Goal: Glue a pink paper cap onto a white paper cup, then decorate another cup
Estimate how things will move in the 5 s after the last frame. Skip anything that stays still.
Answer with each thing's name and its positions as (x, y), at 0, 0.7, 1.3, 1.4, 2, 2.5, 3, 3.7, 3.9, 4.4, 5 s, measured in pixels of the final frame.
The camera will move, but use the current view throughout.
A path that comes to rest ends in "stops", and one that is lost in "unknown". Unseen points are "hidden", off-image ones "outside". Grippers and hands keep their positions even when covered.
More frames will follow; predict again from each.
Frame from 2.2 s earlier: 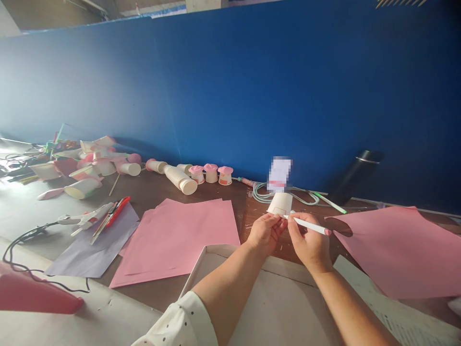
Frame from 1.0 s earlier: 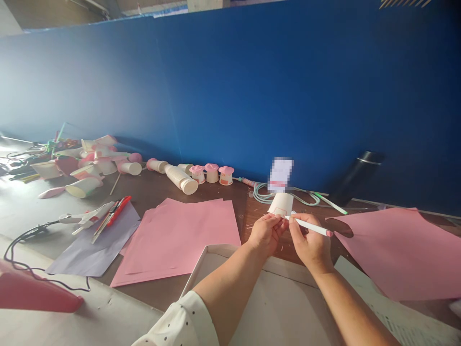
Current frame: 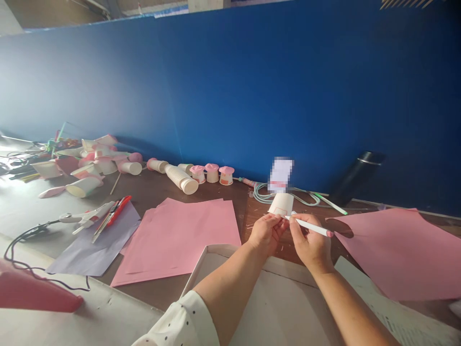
white marker with pink end: (310, 226) (307, 226) (305, 225) (305, 224) (301, 223) (303, 224) stops

